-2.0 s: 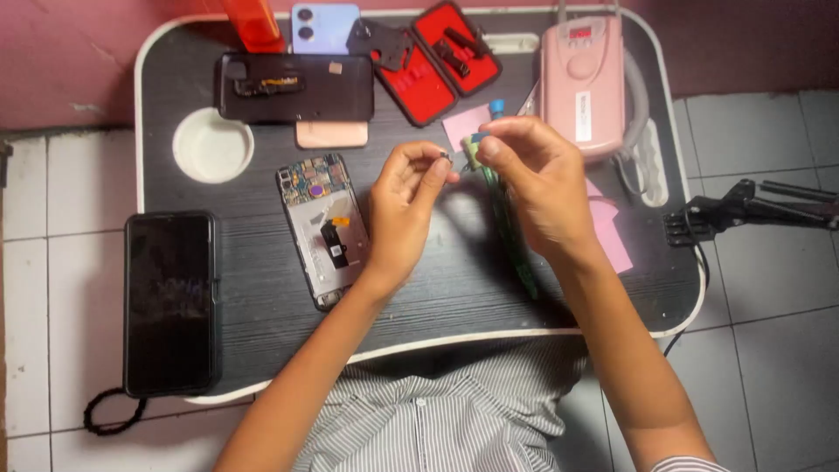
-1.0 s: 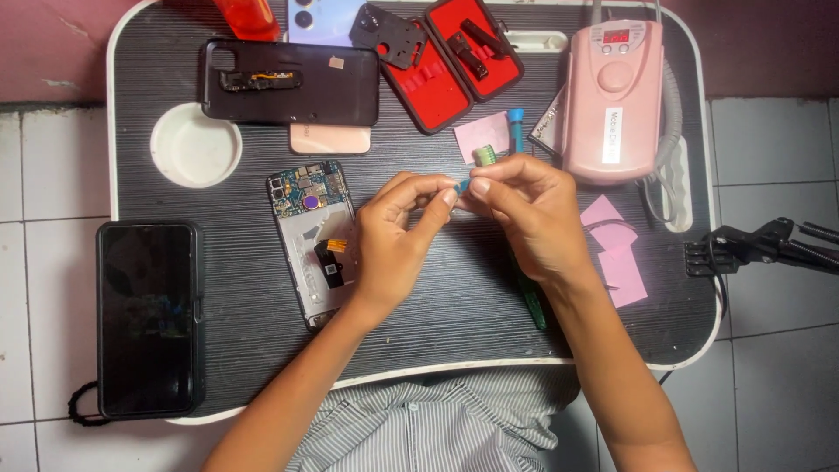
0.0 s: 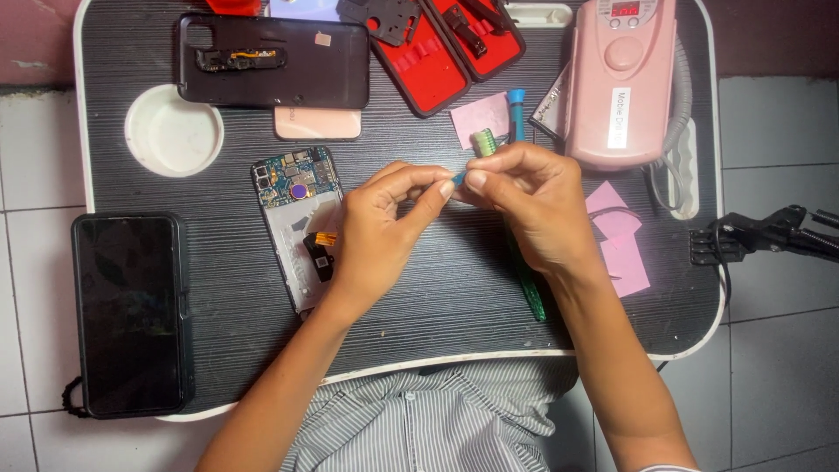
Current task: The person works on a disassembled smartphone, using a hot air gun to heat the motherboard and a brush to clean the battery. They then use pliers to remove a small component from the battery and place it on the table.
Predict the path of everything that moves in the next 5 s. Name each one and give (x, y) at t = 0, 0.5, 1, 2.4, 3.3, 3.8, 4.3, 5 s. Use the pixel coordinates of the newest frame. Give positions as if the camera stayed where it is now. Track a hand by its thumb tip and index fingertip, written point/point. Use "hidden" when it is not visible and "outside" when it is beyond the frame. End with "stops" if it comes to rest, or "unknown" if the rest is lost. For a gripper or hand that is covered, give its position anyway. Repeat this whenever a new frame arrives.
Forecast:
right hand: (470, 176)/(476, 166) (466, 181)/(474, 170) (464, 178)/(471, 170) (458, 183)/(465, 174) (452, 188)/(459, 177) (454, 187)/(460, 177) (461, 180)/(459, 168) (458, 177)/(464, 160)

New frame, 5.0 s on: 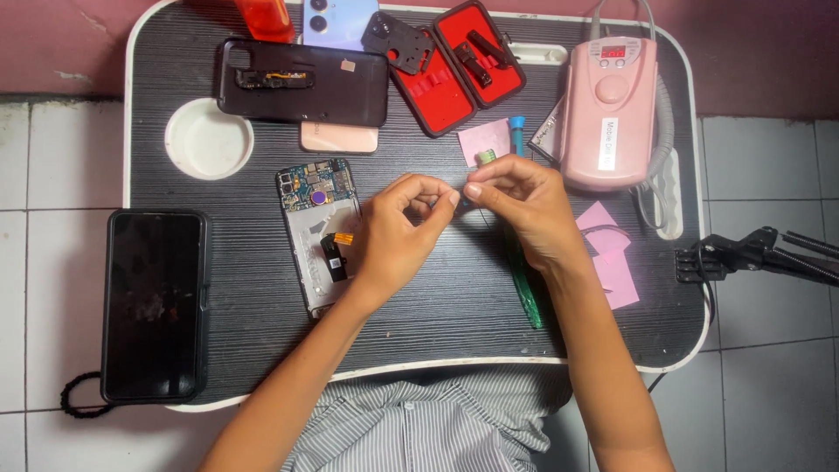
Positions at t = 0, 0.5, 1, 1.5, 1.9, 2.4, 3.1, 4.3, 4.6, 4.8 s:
small blue circuit board with wire: (460, 193) (460, 193) (460, 186) (474, 166) (473, 174) (465, 191) (463, 168) (470, 177) stops
left hand: (453, 197)/(452, 196) (455, 195)/(454, 198) (454, 189)/(451, 190) (443, 192)/(447, 179) (447, 198)/(447, 189) (450, 208)/(450, 206) (451, 205)/(452, 199) (481, 228)/(491, 206) (373, 266)/(358, 208) (348, 256)/(310, 203)
right hand: (466, 188)/(471, 174) (462, 197)/(466, 173) (465, 191)/(469, 173) (478, 167)/(480, 149) (476, 187)/(483, 171) (466, 195)/(472, 179) (473, 182)/(473, 168) (490, 164)/(489, 157) (667, 119)/(666, 108) (594, 137)/(670, 86)

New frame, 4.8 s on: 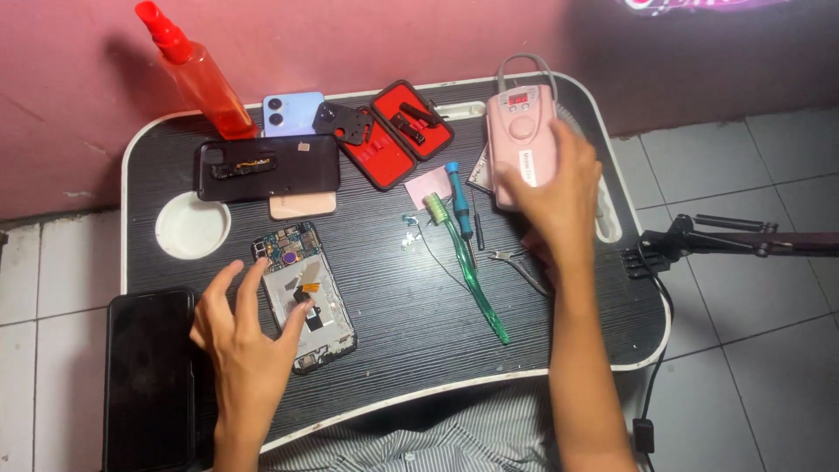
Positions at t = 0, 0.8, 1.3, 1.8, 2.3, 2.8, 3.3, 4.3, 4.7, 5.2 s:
disassembled smartphone with exposed motherboard: (305, 295) (312, 291) (318, 281) (325, 292) (321, 299) (351, 281) (391, 278) (398, 282) stops
pink drill control unit: (523, 147) (491, 159) stops
silver drill handpiece: hidden hidden (545, 126) (596, 76) (558, 122) (563, 122) (599, 128) (470, 272) (473, 279) (477, 273)
left hand: (307, 308)/(264, 266) (329, 304)/(257, 263) (346, 281)/(281, 233) (361, 287)/(292, 229) (360, 294)/(290, 242) (368, 242)/(360, 204) (395, 244)/(370, 203) (399, 240)/(393, 219) stops
right hand: (502, 171)/(552, 121) (545, 144)/(544, 132) (545, 133)/(535, 122) (574, 122)/(605, 73) (559, 159)/(547, 108) (566, 191)/(560, 98) (605, 164)/(622, 112) (414, 239)/(430, 236) (411, 240)/(428, 241) (410, 234)/(424, 235)

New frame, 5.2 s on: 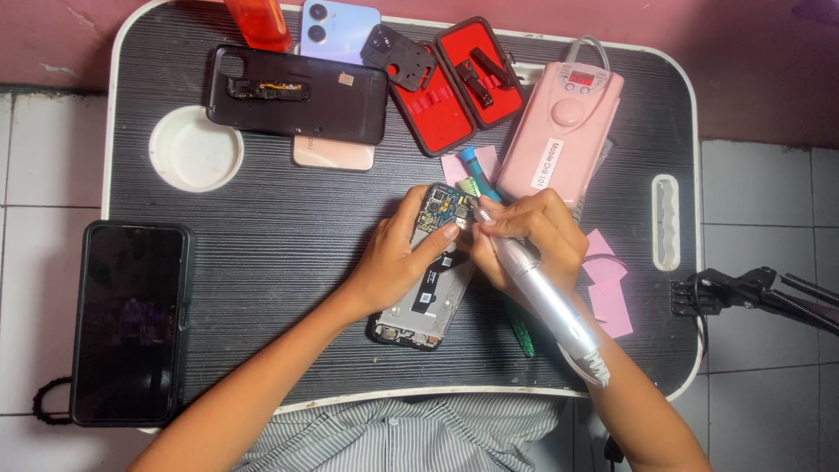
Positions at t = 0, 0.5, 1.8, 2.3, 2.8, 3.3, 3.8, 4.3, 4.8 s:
disassembled smartphone with exposed motherboard: (427, 267) (426, 268) (425, 267) (423, 266) (444, 266) stops

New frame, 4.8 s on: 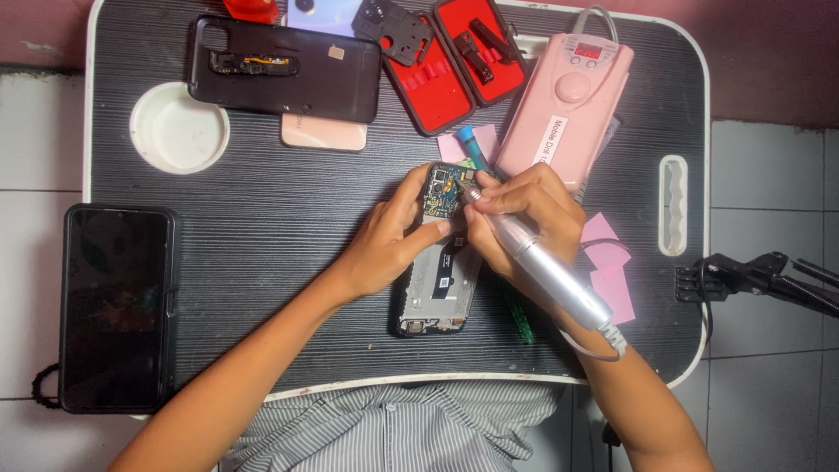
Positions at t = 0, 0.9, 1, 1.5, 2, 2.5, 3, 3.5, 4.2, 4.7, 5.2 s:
silver drill handpiece: (544, 264) (598, 254) (603, 240) (586, 268) (558, 267) (564, 269) (556, 282) (541, 279) stops
right hand: (461, 205)/(478, 204) (528, 188)/(551, 189) (542, 175)/(565, 178) (505, 201)/(531, 209) (483, 205)/(506, 209) (485, 205)/(509, 210) (477, 214)/(501, 219) (466, 215)/(488, 217) stops

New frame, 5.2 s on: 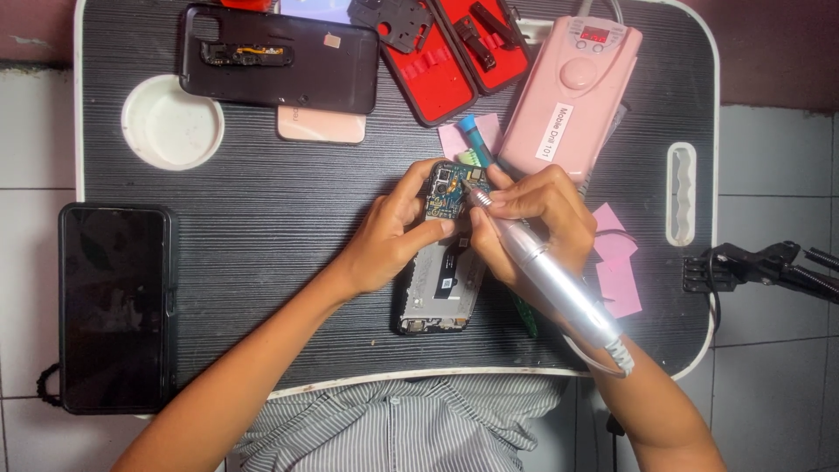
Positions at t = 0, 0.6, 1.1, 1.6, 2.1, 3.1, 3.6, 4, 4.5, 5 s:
silver drill handpiece: (549, 271) (550, 271) (549, 270) (548, 269) (578, 263) (570, 279) (562, 281) (562, 281) (561, 274) (576, 270)
left hand: (451, 222)/(459, 162) (449, 224)/(456, 163) (449, 224)/(455, 164) (448, 221)/(455, 163) (448, 219)/(457, 163) (443, 216)/(449, 159) (444, 215)/(449, 158) (445, 213)/(450, 156) (441, 206)/(443, 149) (439, 206)/(441, 150)
right hand: (472, 208)/(493, 209) (472, 207)/(492, 208) (470, 205)/(492, 207) (470, 205)/(493, 207) (493, 204)/(514, 204) (478, 215)/(502, 221) (473, 214)/(496, 219) (475, 212)/(500, 221) (482, 207)/(506, 216) (484, 209)/(506, 211)

